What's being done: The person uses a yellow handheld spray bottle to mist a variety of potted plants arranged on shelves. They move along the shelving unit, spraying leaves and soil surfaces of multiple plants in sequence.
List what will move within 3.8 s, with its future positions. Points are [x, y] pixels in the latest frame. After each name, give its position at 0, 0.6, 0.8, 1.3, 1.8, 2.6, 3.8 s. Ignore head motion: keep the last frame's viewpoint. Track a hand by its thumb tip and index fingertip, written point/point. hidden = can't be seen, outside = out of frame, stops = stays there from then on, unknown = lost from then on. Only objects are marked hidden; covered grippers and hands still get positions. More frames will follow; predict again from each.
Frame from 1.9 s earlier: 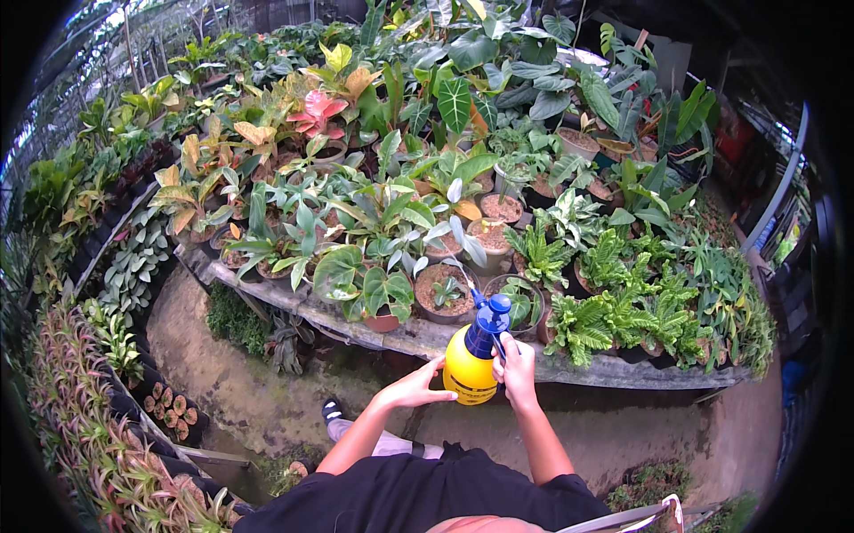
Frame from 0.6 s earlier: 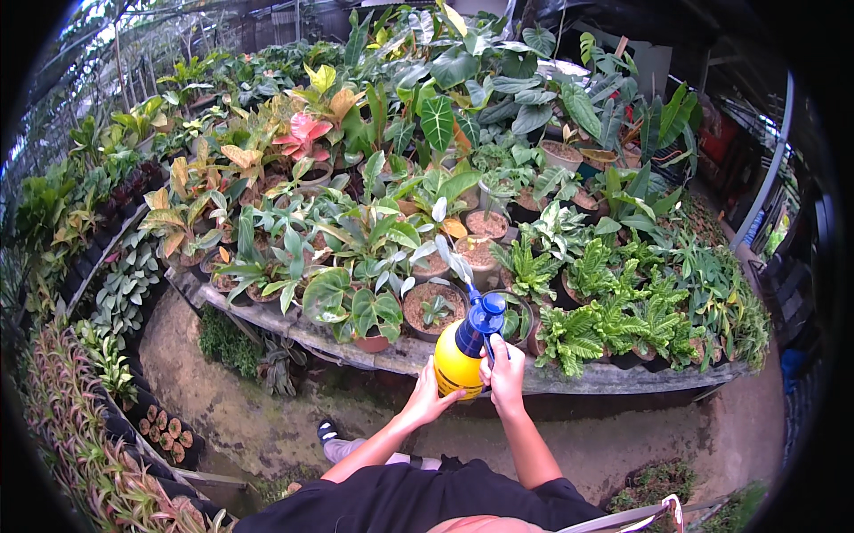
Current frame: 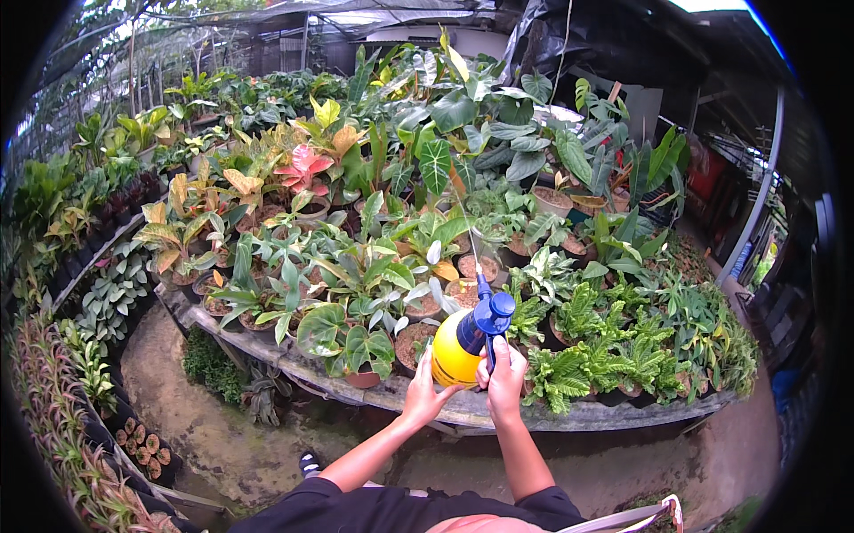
yellow spray bottle with blue pump top: [464, 344] [475, 352] [469, 354] [471, 356] [486, 363] [473, 388] [486, 398]
left hand: [462, 387]/[428, 349] [470, 396]/[440, 356] [467, 397]/[436, 359] [465, 398]/[437, 357] [475, 404]/[451, 364] [465, 428]/[442, 389] [475, 438]/[455, 397]
right hand: [500, 340]/[483, 356] [506, 346]/[490, 362] [502, 348]/[486, 364] [504, 350]/[487, 365] [520, 356]/[502, 372] [506, 378]/[491, 392] [519, 388]/[503, 402]

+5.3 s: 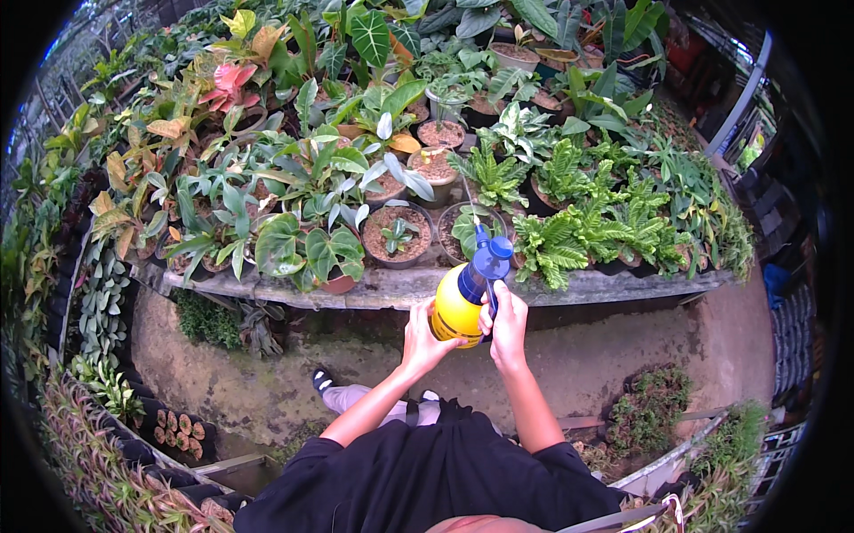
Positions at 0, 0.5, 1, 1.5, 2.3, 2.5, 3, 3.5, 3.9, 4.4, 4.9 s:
yellow spray bottle with blue pump top: [467, 298] [473, 291] [466, 309] [467, 321] [473, 309] [474, 299] [461, 349] [454, 336] [454, 346] [503, 354] [503, 354]
left hand: [463, 341]/[435, 299] [465, 333]/[439, 292] [422, 311]/[405, 291] [418, 313]/[403, 294] unknown
right hand: [503, 282]/[487, 301] [511, 280]/[494, 299] [505, 286]/[492, 306] [504, 289]/[492, 311] [517, 283]/[504, 303] [517, 278]/[504, 298] [486, 312]/[481, 336] [477, 308]/[473, 330] [476, 320]/[473, 342] [530, 331]/[522, 350] [531, 334]/[521, 353]

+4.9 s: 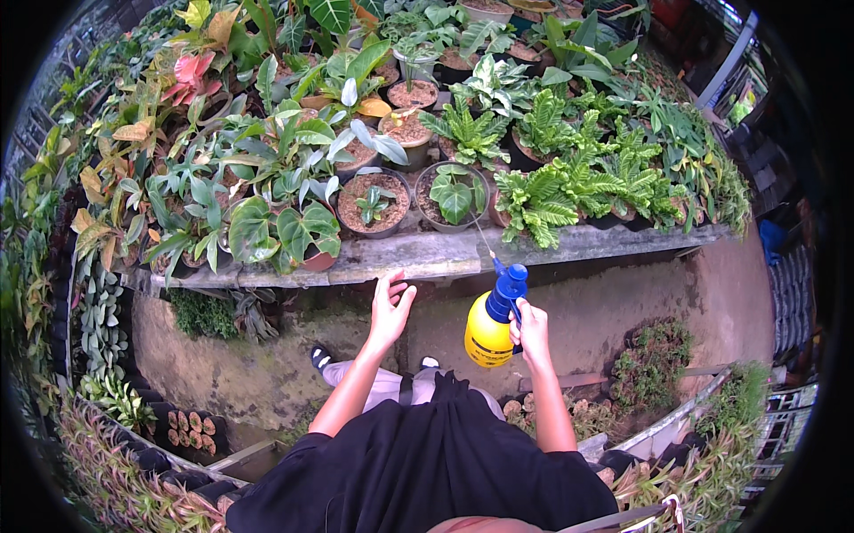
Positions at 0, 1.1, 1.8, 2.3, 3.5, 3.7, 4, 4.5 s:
yellow spray bottle with blue pump top: [494, 321] [494, 297] [487, 299] [450, 294] [387, 327] [389, 329] [377, 325] [386, 329]
left hand: [412, 290]/[400, 272] [436, 287]/[426, 266] [445, 296]/[447, 284] [422, 295]/[423, 284] [393, 292]/[408, 311] [390, 304]/[403, 328] [391, 316]/[403, 341] [387, 321]/[401, 345]
right hand: [522, 298]/[513, 319] [530, 274]/[517, 294] [518, 275]/[505, 295] [474, 266]/[468, 291] [382, 288]/[395, 273] [355, 287]/[375, 282] [329, 265]/[366, 276] [342, 280]/[371, 284]

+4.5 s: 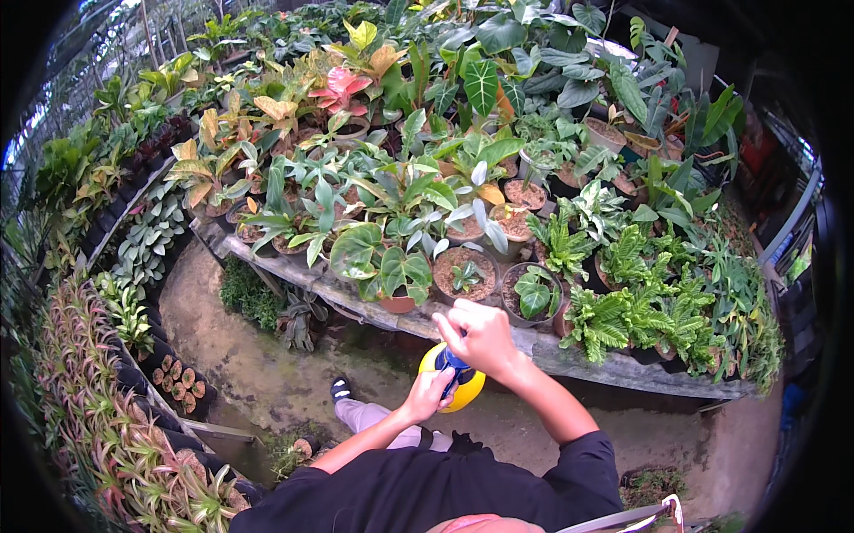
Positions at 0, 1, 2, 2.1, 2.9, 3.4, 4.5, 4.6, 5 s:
yellow spray bottle with blue pump top: [452, 374] [485, 333] [492, 292] [495, 290] [504, 285] [490, 289] [459, 244] [460, 247] [447, 286]
left hand: [450, 370]/[451, 395] [463, 320]/[471, 350] [488, 292]/[492, 322] [490, 289]/[495, 321] [505, 286]/[507, 315] [491, 285]/[498, 315] [449, 244]/[461, 274] [450, 247]/[461, 277] [441, 269]/[453, 297]
right hand: [443, 318]/[463, 331] [519, 360]/[529, 347] [487, 347]/[490, 336] [490, 344]/[494, 332] [496, 339]/[498, 327] [486, 343]/[487, 333] [467, 297]/[471, 286] [466, 303]/[469, 293] [453, 335]/[455, 332]

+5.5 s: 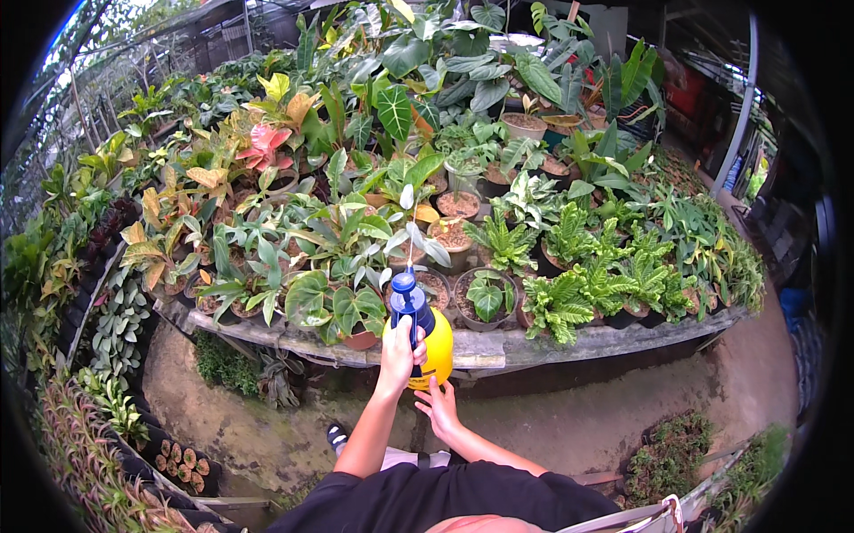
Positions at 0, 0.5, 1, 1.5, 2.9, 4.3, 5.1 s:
yellow spray bottle with blue pump top: [418, 334] [449, 351] [480, 360] [504, 344] [585, 341] hidden [617, 390]
left hand: [405, 315]/[420, 338] [445, 334]/[457, 356] [482, 348]/[490, 372] [509, 327]/[519, 347] [574, 333]/[585, 348] unknown
right hand: [434, 378]/[435, 378] [458, 394]/[460, 394] [482, 406]/[484, 406] [511, 391]/[508, 395] [568, 379]/[550, 397] [576, 408]/[566, 429] [618, 384]/[607, 396]

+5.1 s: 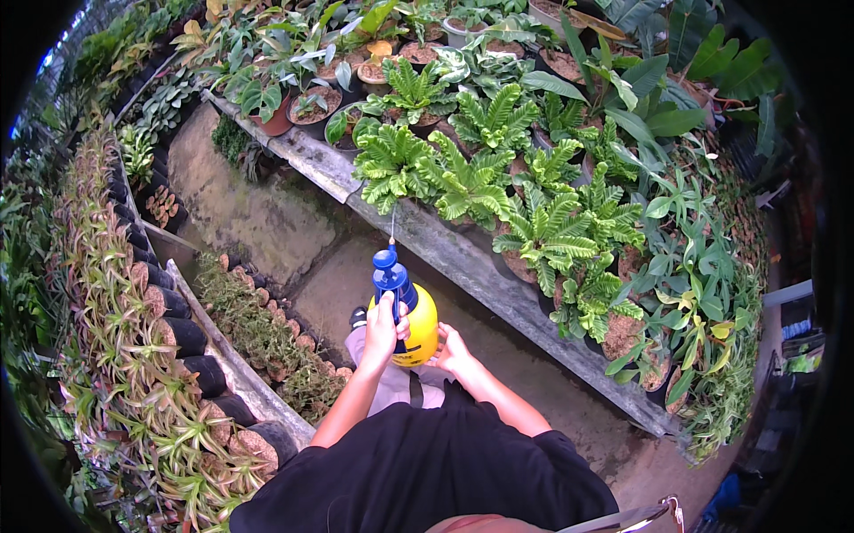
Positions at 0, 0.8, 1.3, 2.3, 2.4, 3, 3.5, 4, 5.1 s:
yellow spray bottle with blue pump top: [404, 313] [424, 310] [436, 299] [454, 293] [457, 287] [470, 285] [457, 274] [438, 286] [414, 313]
left hand: [387, 292]/[403, 313] [427, 289]/[434, 315] [433, 278]/[441, 306] [453, 292]/[460, 321] [456, 291]/[464, 320] [472, 295]/[477, 325] [454, 292]/[465, 320] [433, 293]/[447, 318] [423, 312]/[435, 334]
right hand: [440, 323]/[429, 326] [457, 321]/[444, 324] [468, 320]/[457, 315] [442, 337]/[486, 299] [445, 331]/[491, 291] [452, 330]/[500, 290] [449, 321]/[496, 275] [436, 329]/[475, 283] [397, 284]/[421, 287]

